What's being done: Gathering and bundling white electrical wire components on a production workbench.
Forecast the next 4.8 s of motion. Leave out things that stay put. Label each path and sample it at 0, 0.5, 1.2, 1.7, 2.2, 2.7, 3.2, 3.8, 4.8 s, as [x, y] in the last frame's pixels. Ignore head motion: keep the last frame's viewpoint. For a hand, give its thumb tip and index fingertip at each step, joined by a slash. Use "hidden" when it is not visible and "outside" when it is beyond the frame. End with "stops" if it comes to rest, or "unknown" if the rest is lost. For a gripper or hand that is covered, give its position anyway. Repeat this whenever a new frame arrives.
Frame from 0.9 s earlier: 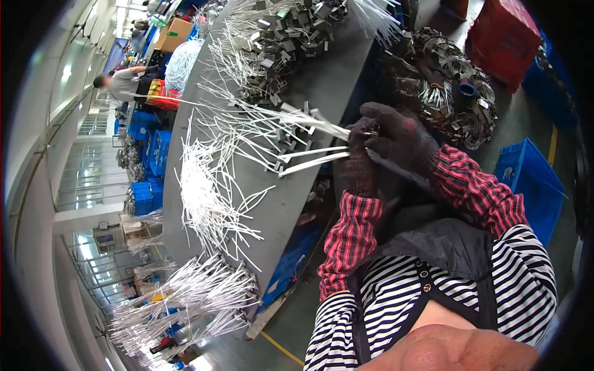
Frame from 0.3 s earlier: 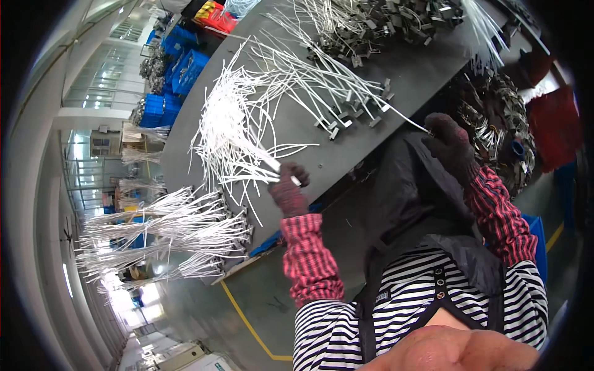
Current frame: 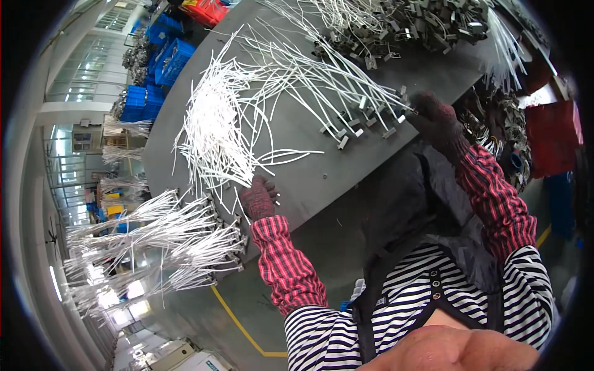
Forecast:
bundle of long white wires with metal clips: [325, 83] [325, 83] [335, 86] [334, 97] [324, 86] [322, 87] [335, 87] [333, 76] [344, 92]
left hand: [262, 175]/[266, 182] [289, 140]/[282, 134] [364, 141]/[356, 128] [336, 145]/[329, 139] [337, 148]/[332, 137] [329, 167]/[325, 153] [334, 155]/[328, 144] [358, 113]/[355, 98] [297, 121]/[302, 114]
right hand: [412, 115]/[413, 100] [370, 134]/[366, 123] [375, 138]/[370, 127] [378, 142]/[367, 129] [344, 133]/[324, 131] [337, 140]/[326, 144] [394, 85]/[385, 70] [387, 122]/[378, 106] [392, 87]/[390, 85]

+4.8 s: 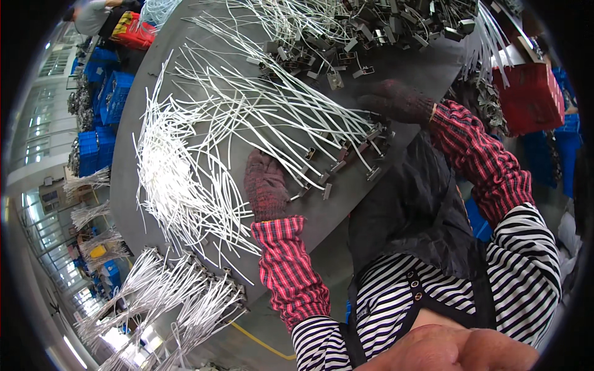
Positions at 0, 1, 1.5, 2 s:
bundle of long white wires with metal clips: [302, 116] [347, 134] [330, 150] [280, 89]
left hand: [257, 160]/[259, 147] [375, 200]/[377, 191] [343, 209]/[349, 173] [344, 160]/[88, 69]
right hand: [359, 105]/[354, 98] [397, 187]/[388, 177] [389, 215]/[380, 188] [265, 208]/[222, 108]

